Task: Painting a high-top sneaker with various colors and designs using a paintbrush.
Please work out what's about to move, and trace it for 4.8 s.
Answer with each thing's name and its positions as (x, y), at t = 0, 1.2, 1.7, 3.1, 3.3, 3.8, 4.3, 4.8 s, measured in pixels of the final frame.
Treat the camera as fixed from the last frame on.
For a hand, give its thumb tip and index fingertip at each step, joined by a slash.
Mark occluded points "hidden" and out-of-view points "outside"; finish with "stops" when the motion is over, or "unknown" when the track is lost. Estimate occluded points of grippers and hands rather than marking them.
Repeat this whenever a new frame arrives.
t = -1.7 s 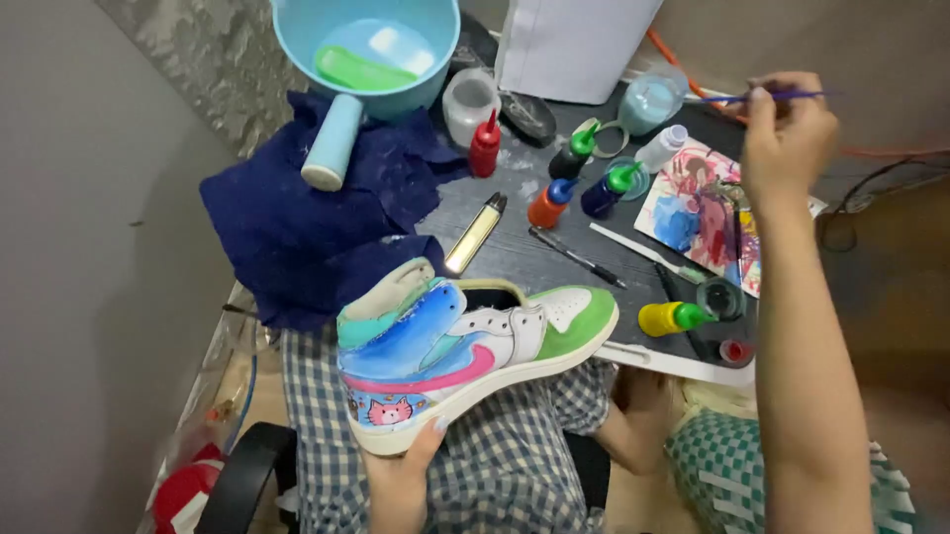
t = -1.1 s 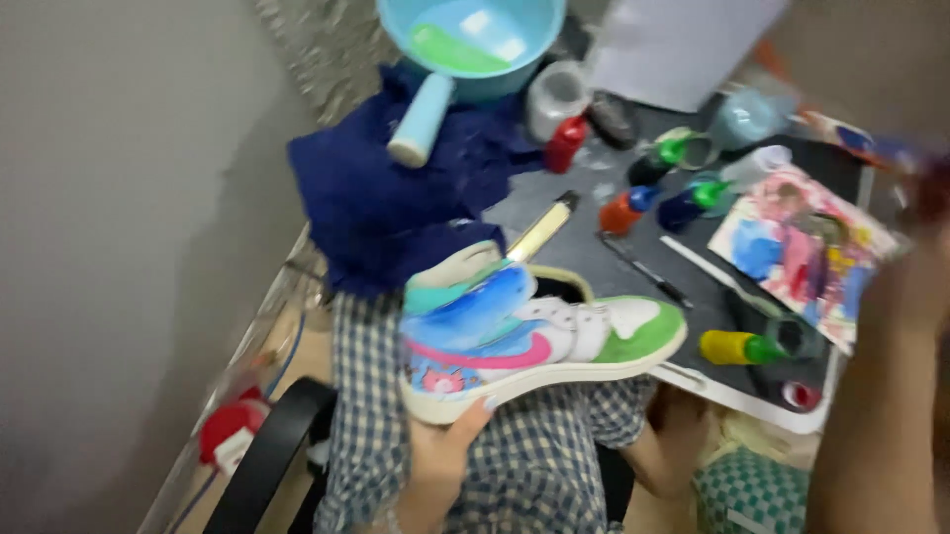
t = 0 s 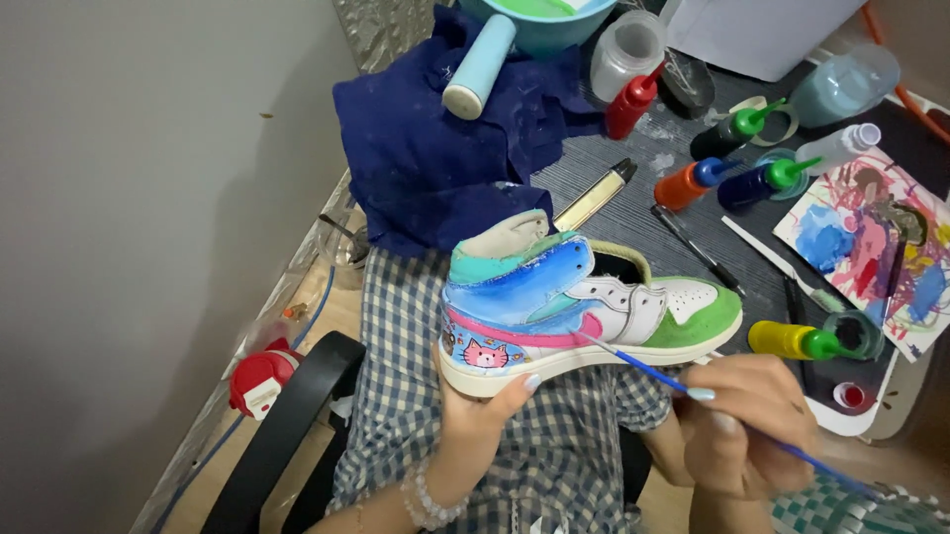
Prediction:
blue-handled paintbrush: (720, 411) (711, 418) (705, 429) (715, 410) (741, 397) (744, 408) (734, 403) (732, 400)
right hand: (728, 411)/(706, 393) (707, 406)/(685, 390) (698, 432)/(696, 410) (712, 406)/(696, 392) (756, 404)/(732, 392) (748, 408)/(727, 390) (736, 397)/(717, 386) (740, 401)/(719, 387)

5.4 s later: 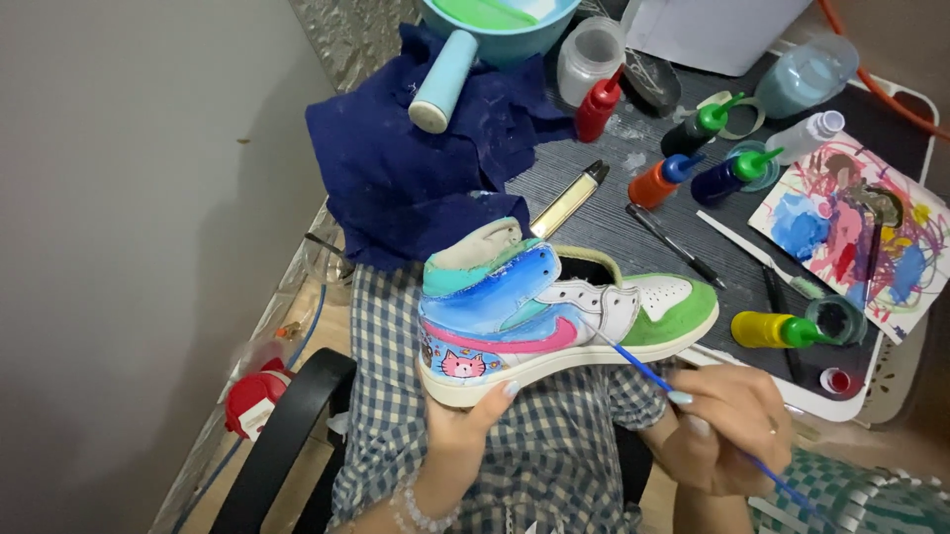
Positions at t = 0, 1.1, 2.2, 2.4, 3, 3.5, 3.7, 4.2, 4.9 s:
blue-handled paintbrush: (704, 423) (934, 423) (756, 417) (696, 399) (690, 385) (693, 385) (665, 399) (672, 403) (684, 390)
right hand: (701, 410)/(690, 403) outside/(903, 415) (791, 437)/(752, 417) (706, 405)/(691, 396) (695, 385)/(683, 374) (712, 393)/(700, 381) (667, 401)/(648, 395) (678, 410)/(663, 397) (689, 400)/(680, 381)

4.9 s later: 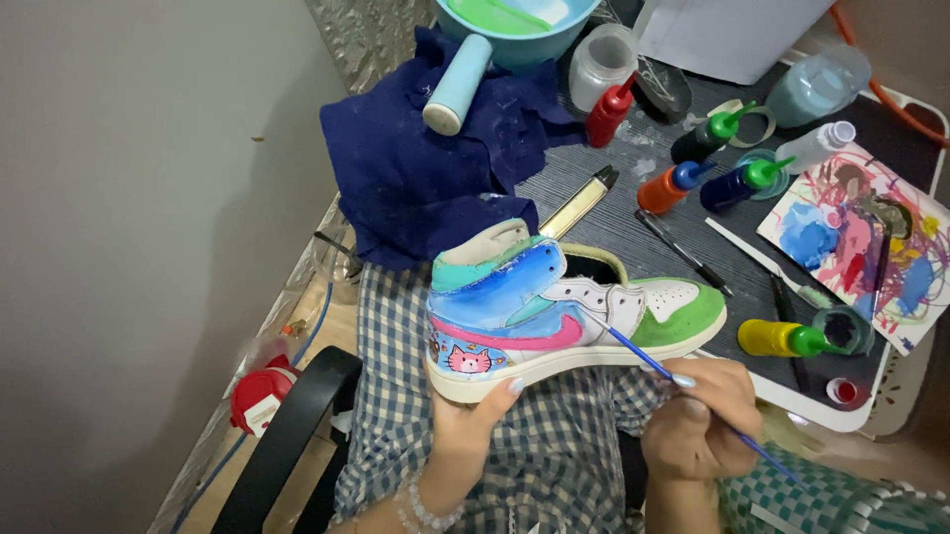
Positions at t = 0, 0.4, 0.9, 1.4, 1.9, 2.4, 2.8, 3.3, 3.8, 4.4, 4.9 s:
blue-handled paintbrush: (690, 393) (690, 412) (684, 412) (704, 417) (708, 392) (699, 427) (710, 439) (705, 421) (640, 436) (623, 436) (625, 437)
right hand: (695, 403)/(686, 384) (699, 420)/(692, 409) (685, 415)/(679, 398) (714, 425)/(702, 414) (717, 391)/(701, 382) (705, 421)/(688, 419) (729, 447)/(711, 433) (718, 428)/(700, 414) (638, 463)/(642, 433) (621, 465)/(627, 437) (623, 459)/(626, 430)

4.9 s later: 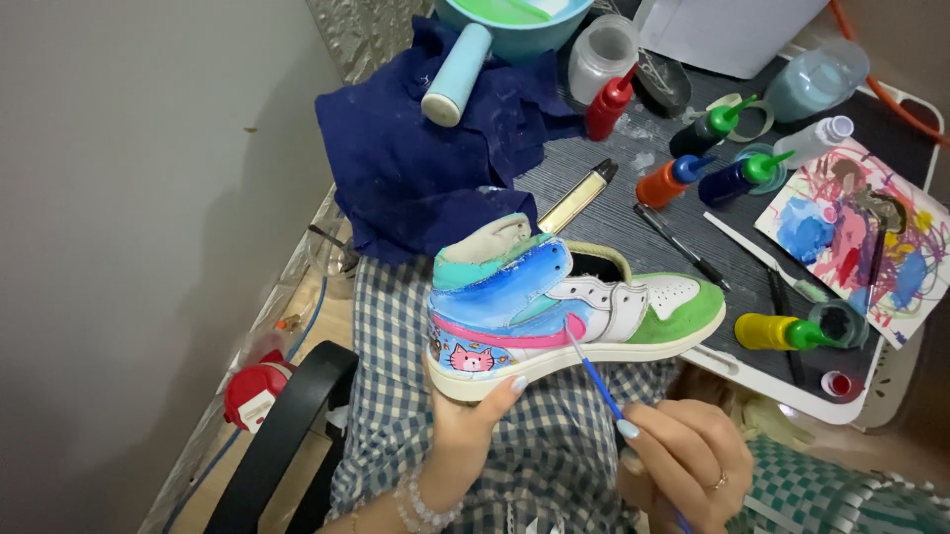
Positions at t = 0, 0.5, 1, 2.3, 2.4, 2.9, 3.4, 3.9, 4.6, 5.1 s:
painted high-top sneaker: (554, 316) (555, 316) (556, 315) (538, 314) (531, 316) (513, 316) (510, 312) (511, 311) (530, 311) (534, 315)
blue-handled paintbrush: (626, 430) (691, 427) (698, 391) (945, 419) outside (942, 290) (934, 300) (947, 306) outside (917, 57)
left hand: (521, 381)/(465, 319) (524, 382)/(469, 321) (523, 381)/(465, 321) (505, 375)/(456, 325) (499, 375)/(448, 327) (492, 359)/(431, 314) (488, 357)/(430, 315) (493, 358)/(431, 311) (505, 359)/(441, 312) (507, 366)/(454, 322)
right hand: (625, 453)/(627, 424) (692, 416)/(670, 411) (690, 370)/(673, 366) outside/(932, 402) outside (945, 280)/(911, 279) (936, 291)/(912, 290) (949, 297)/(927, 292) outside (943, 48)/(932, 67)

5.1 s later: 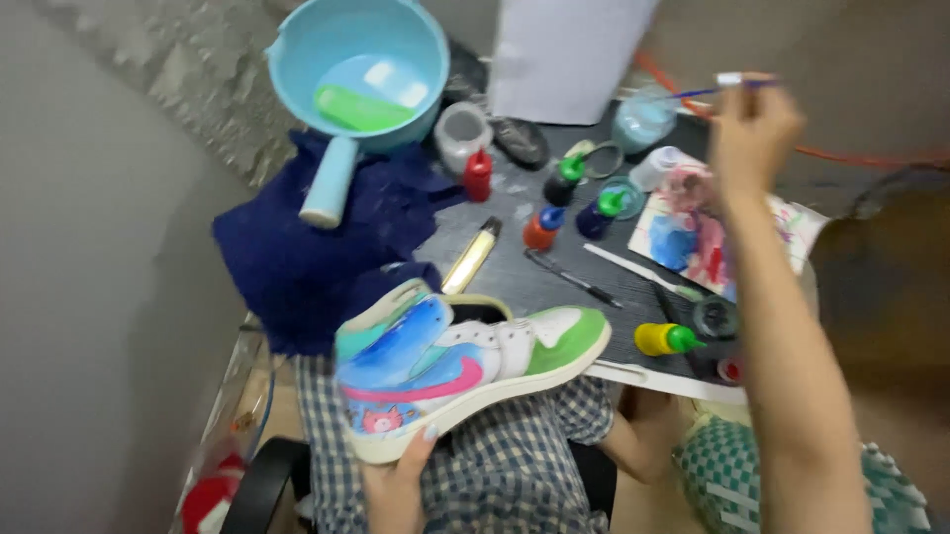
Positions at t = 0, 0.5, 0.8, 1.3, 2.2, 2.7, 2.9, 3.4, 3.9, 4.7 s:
painted high-top sneaker: (454, 366) (468, 356) (471, 356) (473, 355) (474, 361) stops
blue-handled paintbrush: (717, 89) (665, 388) (590, 424) (596, 417) (577, 418) (588, 414) (591, 423) (584, 424) (598, 407) (572, 431)
left hand: (433, 422)/(382, 388) (456, 430)/(394, 394) stops
right hand: (733, 81)/(730, 95) (669, 383)/(667, 374) (612, 436)/(607, 421) (603, 414)/(601, 406) (590, 422)/(589, 416) (600, 420)/(600, 410) (604, 428)/(606, 418) (601, 425)/(601, 420) (608, 418)/(611, 408) (580, 432)/(581, 426)

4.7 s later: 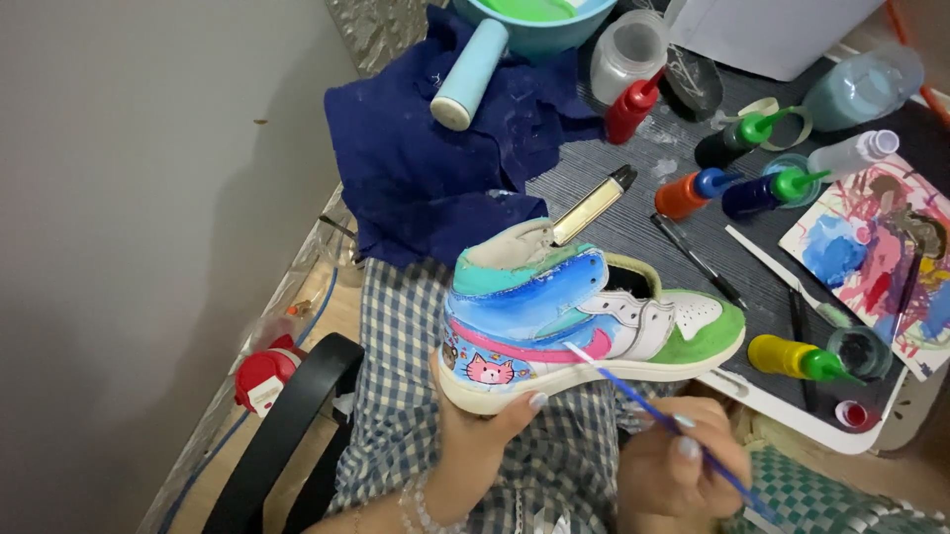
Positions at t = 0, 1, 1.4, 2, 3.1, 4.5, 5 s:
blue-handled paintbrush: (674, 430) (688, 427) (690, 417) (698, 439) (649, 440) (650, 443) (707, 422)
right hand: (688, 436)/(685, 427) (708, 436)/(703, 429) (710, 434)/(706, 424) (714, 449)/(714, 439) (664, 452)/(649, 452) (669, 454)/(661, 441) (731, 444)/(719, 428)

